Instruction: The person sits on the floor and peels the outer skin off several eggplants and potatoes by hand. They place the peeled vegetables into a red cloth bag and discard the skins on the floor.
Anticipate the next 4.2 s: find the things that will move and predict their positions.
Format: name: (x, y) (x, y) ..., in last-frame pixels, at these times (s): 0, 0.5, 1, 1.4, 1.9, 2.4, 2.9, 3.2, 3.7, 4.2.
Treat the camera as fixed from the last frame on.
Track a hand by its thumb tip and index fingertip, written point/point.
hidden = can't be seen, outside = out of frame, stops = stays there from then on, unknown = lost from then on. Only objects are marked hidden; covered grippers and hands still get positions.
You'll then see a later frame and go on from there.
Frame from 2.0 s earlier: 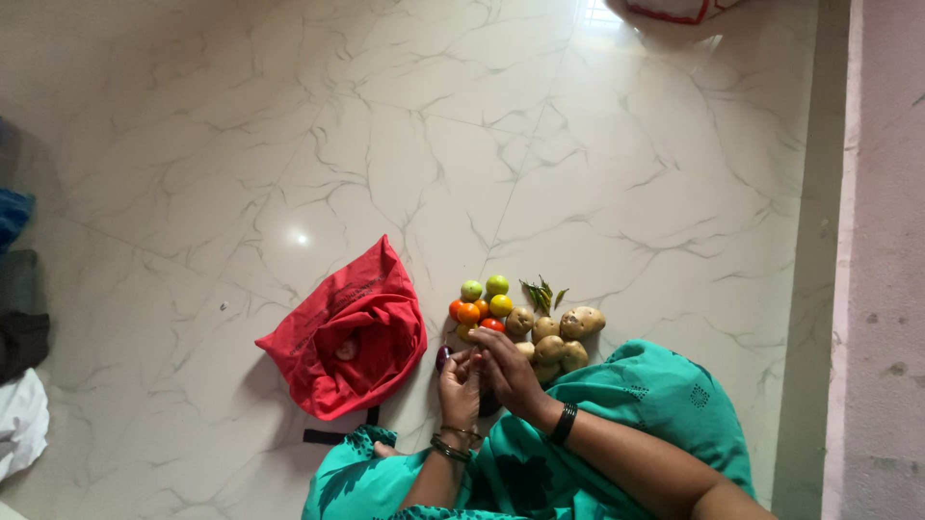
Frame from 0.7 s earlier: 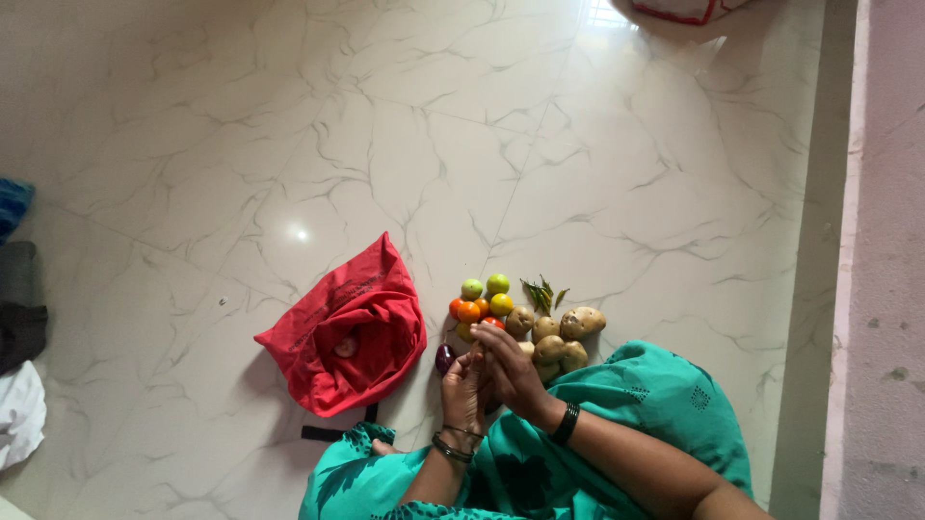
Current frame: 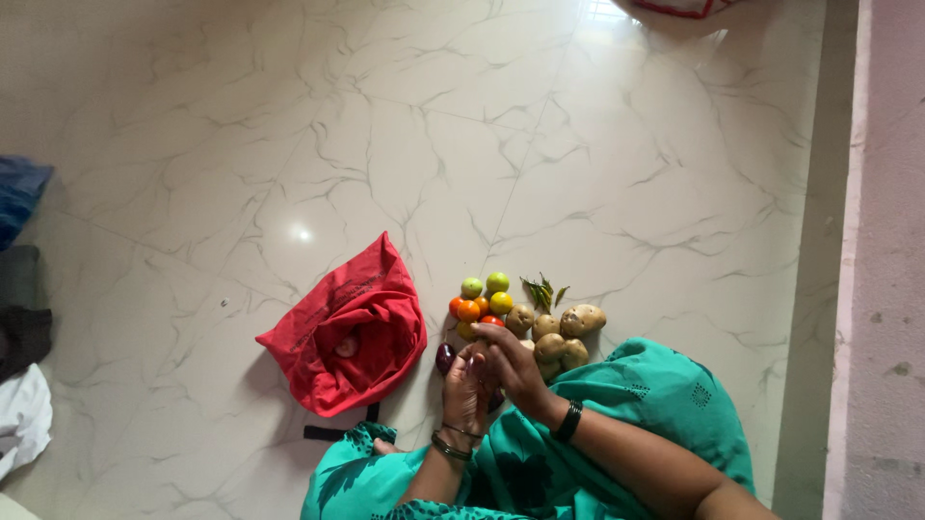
small pale potato: (480, 355) (484, 356) (478, 357) (488, 355) (479, 358) (487, 356) (491, 352) (486, 353) (494, 351) (499, 347)
left hand: (478, 356)/(482, 344) (486, 359)/(483, 347) (468, 354)/(481, 348) (490, 359)/(486, 347) (476, 355)/(482, 340) (478, 350)/(488, 349) (493, 357)/(486, 342) (485, 350)/(492, 342) (507, 357)/(484, 346) (513, 367)/(498, 344)
right hand: (493, 346)/(475, 329) (493, 346)/(474, 333) (482, 356)/(468, 337) (499, 339)/(478, 333) (485, 355)/(471, 336) (496, 349)/(476, 330) (501, 338)/(480, 332) (494, 352)/(477, 337) (496, 336)/(479, 336) (515, 322)/(498, 342)

